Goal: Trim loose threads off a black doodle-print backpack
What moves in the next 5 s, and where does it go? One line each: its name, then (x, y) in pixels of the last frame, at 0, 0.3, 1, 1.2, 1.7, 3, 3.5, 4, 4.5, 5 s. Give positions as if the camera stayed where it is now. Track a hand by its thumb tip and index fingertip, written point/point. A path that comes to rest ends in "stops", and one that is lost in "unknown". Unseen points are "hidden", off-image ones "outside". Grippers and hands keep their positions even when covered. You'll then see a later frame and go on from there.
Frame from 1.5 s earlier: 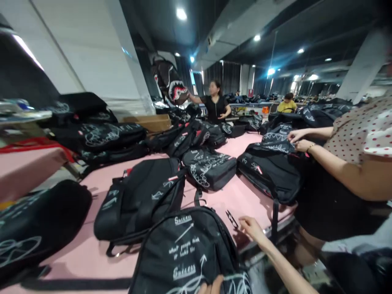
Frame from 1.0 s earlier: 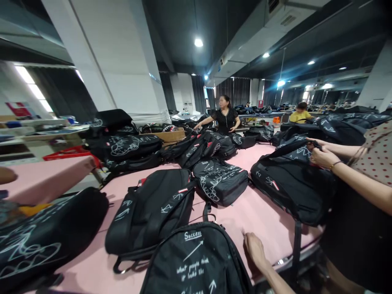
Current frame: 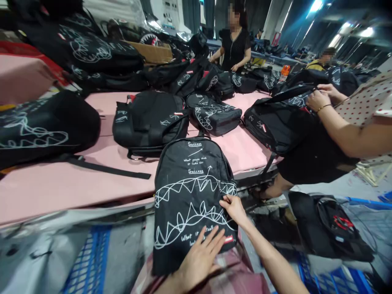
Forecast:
black backpack with white "Success" doodles: (195, 196) (194, 194) (194, 192) (191, 192) (189, 193) (196, 182) (198, 177) (198, 184) (195, 182) (194, 182)
small black thread snips: (243, 185) (246, 191) (244, 214) (244, 220) (242, 239) hidden hidden (252, 225) (254, 219) (257, 221)
left hand: (217, 252)/(224, 232) (217, 259)/(226, 238) (222, 259)/(227, 240) (219, 254)/(224, 236) (219, 248)/(220, 238) (247, 209)/(247, 209) (246, 207)/(245, 207) (248, 209)/(245, 209) (251, 205)/(247, 209) (253, 202)/(250, 204)
right hand: (220, 201)/(223, 204) (234, 192)/(233, 190) (226, 160)/(224, 158) (226, 162)/(226, 157) (237, 235)/(232, 228) unknown

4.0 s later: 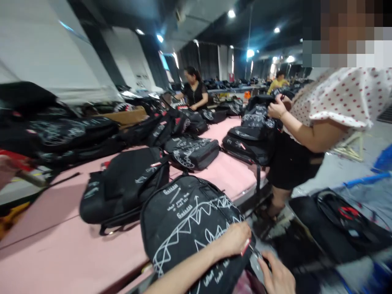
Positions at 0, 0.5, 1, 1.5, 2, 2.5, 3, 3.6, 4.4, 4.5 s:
black backpack with white "Success" doodles: (191, 230) (189, 228) (188, 228) (188, 229) (188, 230) (191, 236) (191, 238) (190, 238) stops
small black thread snips: (258, 256) (258, 247) (261, 248) (260, 250) (259, 250) (262, 241) (256, 243) (254, 244) stops
left hand: (248, 237)/(245, 239) (249, 231)/(247, 237) (250, 227)/(249, 230) (252, 234)/(250, 237) (251, 232)/(247, 238) outside (237, 269)/(238, 269) (233, 270)/(236, 272) stops
right hand: (262, 257)/(259, 257) (260, 251)/(259, 250) (263, 249)/(262, 250) (259, 251)/(259, 251) (259, 248)/(258, 249) (259, 243)/(257, 239) (256, 249)/(253, 244) stops

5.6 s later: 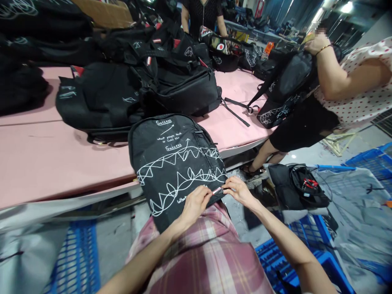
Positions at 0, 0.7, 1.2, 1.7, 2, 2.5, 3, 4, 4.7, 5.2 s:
small black thread snips: (224, 189) (233, 184) (231, 183) (232, 183) (230, 183) (229, 183) (227, 185) hidden hidden (261, 180)
left hand: (211, 194)/(212, 196) (209, 196)/(212, 198) (209, 198)/(212, 199) (209, 198)/(212, 199) (209, 198)/(212, 200) (209, 198)/(212, 199) (208, 198)/(212, 199) (207, 201)/(210, 203) unknown
right hand: (223, 192)/(221, 189) (235, 185)/(233, 183) (231, 184)/(229, 185) (231, 184)/(229, 184) (230, 184)/(228, 184) (229, 185)/(227, 185) (225, 186)/(224, 186) (218, 190)/(218, 190) unknown

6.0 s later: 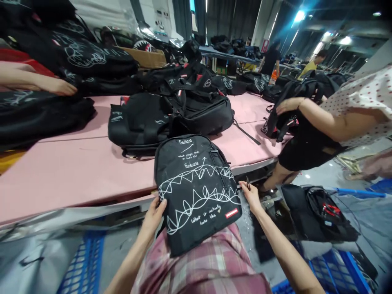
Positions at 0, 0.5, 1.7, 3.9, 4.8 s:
black backpack with white "Success" doodles: (195, 188) (185, 194) (185, 197) (187, 175) (181, 154)
small black thread snips: (248, 184) (229, 180) (221, 212) (201, 169) hidden
left hand: (164, 199)/(162, 194) (147, 201)/(144, 195) (147, 232)/(150, 231) (196, 189)/(187, 182) unknown
right hand: (242, 184)/(240, 182) (222, 178)/(220, 178) (214, 220)/(216, 220) (202, 169)/(199, 168) (194, 164)/(190, 165)

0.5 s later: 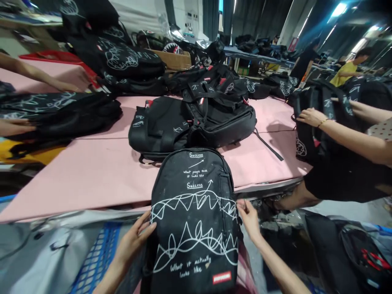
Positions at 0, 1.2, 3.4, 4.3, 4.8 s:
black backpack with white "Success" doodles: (195, 217) (195, 225) (199, 190) (195, 168) (198, 174)
small black thread snips: (245, 207) (234, 249) (214, 185) hidden hidden
left hand: (155, 222)/(153, 211) (149, 270)/(153, 269) (206, 210)/(198, 197) unknown
right hand: (237, 204)/(234, 200) (225, 260)/(226, 259) (215, 186)/(212, 183) (207, 180)/(203, 181) (209, 178)/(205, 177)

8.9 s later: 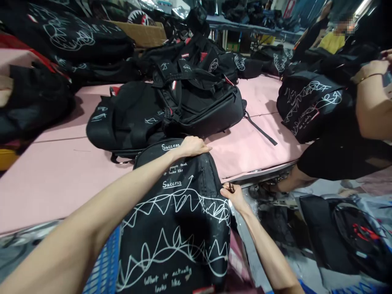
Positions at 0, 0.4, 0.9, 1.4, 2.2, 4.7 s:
black backpack with white "Success" doodles: (175, 217) (179, 215) (181, 219) (139, 239) outside (125, 258)
small black thread snips: (231, 188) (236, 193) (239, 207) (225, 221) outside (154, 224)
right hand: (220, 190)/(227, 196) (228, 193)/(225, 190) (235, 203)/(230, 202) (188, 209)/(178, 201) outside (124, 256)/(136, 233)

